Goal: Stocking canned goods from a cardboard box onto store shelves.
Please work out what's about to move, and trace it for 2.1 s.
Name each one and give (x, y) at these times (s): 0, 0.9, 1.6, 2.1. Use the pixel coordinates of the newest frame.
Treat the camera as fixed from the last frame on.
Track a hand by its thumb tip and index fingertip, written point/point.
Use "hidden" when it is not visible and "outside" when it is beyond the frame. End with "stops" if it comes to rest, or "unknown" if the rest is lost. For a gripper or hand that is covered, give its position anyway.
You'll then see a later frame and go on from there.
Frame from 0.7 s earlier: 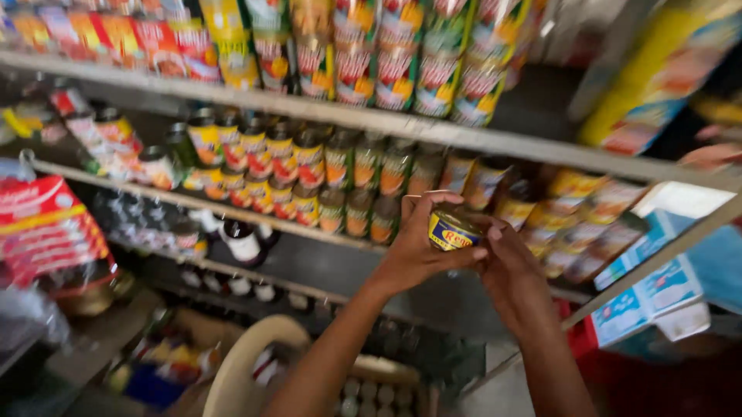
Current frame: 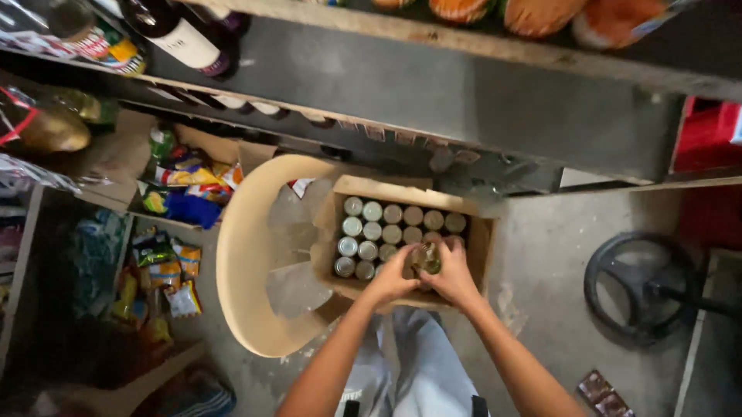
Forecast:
short tuna can with yellow and blue label: (425, 259) (442, 231) (442, 231) hidden
slim yellow-green can: hidden (444, 251) (555, 229) hidden
left hand: (423, 285)/(421, 245) (433, 257)/(442, 227) (561, 211)/(566, 198) unknown
right hand: (419, 274)/(426, 238) (449, 250)/(453, 221) (589, 247)/(591, 186) unknown

